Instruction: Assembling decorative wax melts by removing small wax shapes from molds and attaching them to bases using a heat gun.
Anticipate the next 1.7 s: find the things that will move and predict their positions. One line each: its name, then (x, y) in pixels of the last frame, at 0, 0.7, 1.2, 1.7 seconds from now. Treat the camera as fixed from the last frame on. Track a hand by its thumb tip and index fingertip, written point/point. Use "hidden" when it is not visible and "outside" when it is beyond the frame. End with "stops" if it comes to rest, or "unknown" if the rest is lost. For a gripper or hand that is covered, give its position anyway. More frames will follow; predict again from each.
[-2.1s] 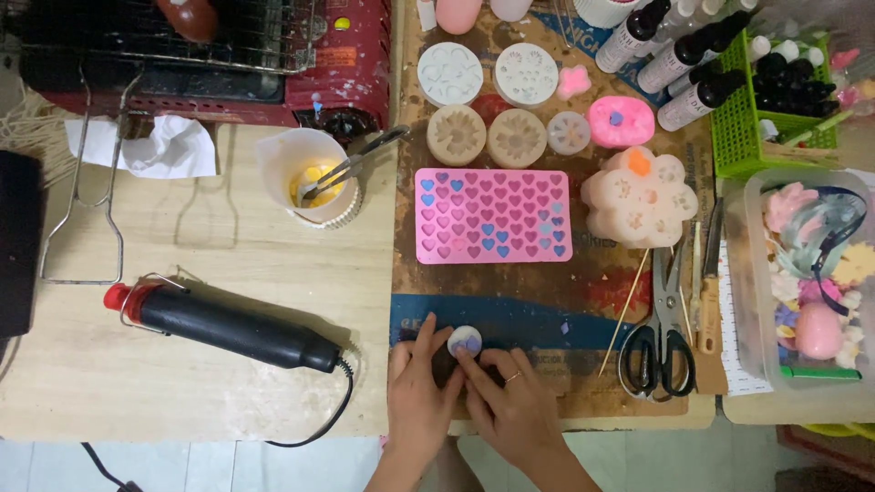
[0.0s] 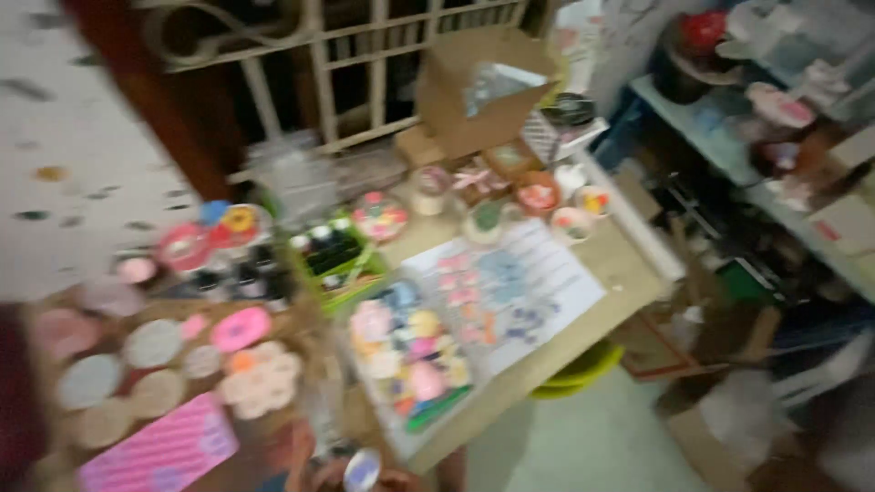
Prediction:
white round wax base with purple decorations: (361, 470) (531, 290) (540, 282) hidden
white round wax base with purple hearts: hidden hidden (534, 345) outside
left hand: (415, 441)/(368, 389) (546, 287)/(531, 257) (406, 427)/(392, 417) outside
right hand: (381, 479)/(378, 468) (550, 363)/(552, 360) (525, 353)/(539, 342) outside

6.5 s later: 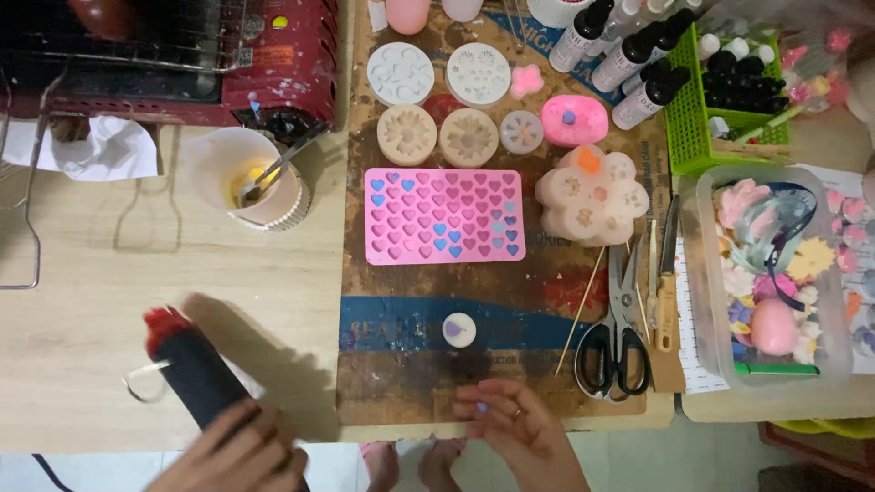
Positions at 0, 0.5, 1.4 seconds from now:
black heat gun with red nozzle: (212, 391) (169, 355) (157, 351)
small purple wax heart: (481, 407) (483, 366) (457, 332)
left hand: (278, 469)/(297, 451) (205, 434)/(246, 397) (197, 421)/(237, 380)
right hand: (483, 424)/(480, 386) (485, 374)/(491, 355) (466, 353)/(477, 330)

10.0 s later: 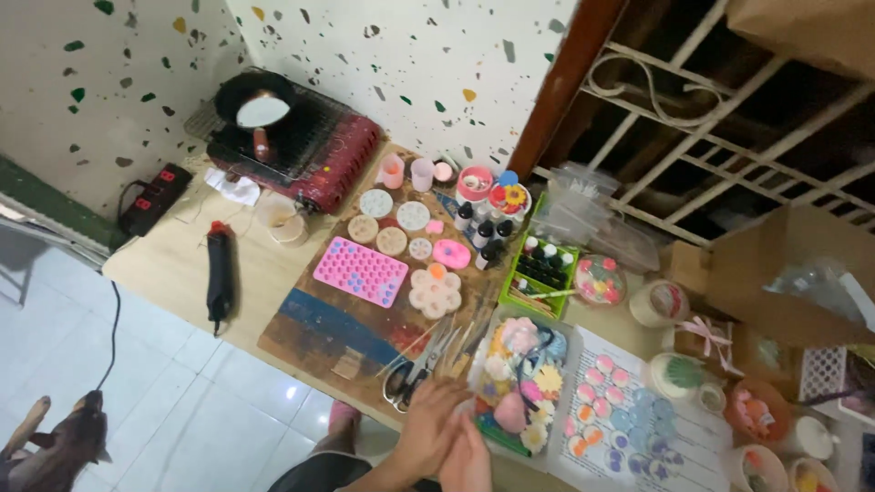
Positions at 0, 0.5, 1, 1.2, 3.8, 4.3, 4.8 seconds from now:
black heat gun with red nozzle: (219, 276) (219, 276) (203, 245) (189, 236) stops
bright pink oval silicone mold: (451, 253) (451, 253) (451, 253) (451, 253) (458, 248) (461, 247) (436, 224)
left hand: (458, 414)/(468, 391) (325, 311)/(337, 319) (222, 278)/(200, 256) (203, 268)/(181, 240) unknown

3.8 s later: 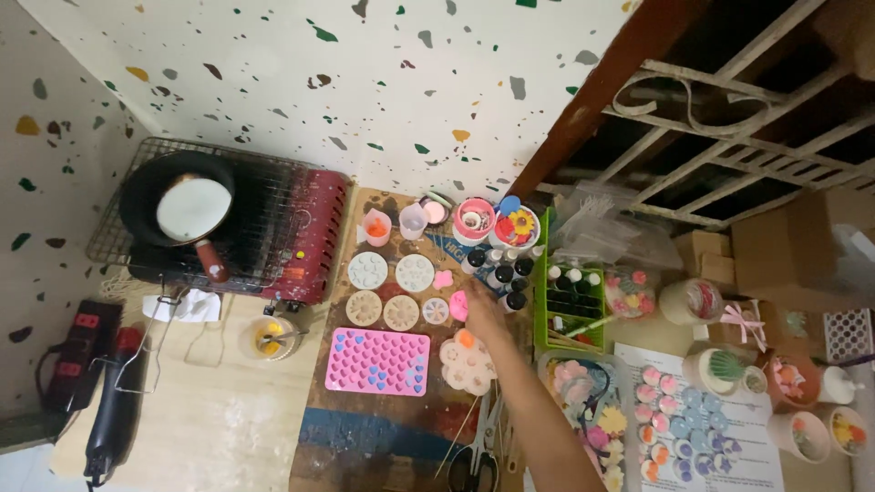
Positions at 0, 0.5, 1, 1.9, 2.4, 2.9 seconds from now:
bright pink oval silicone mold: (461, 305) (465, 305) (473, 347) outside outside outside
right hand: (474, 309)/(466, 280) (480, 304)/(464, 300) (490, 332)/(482, 318) (486, 488)/(479, 468) outside outside

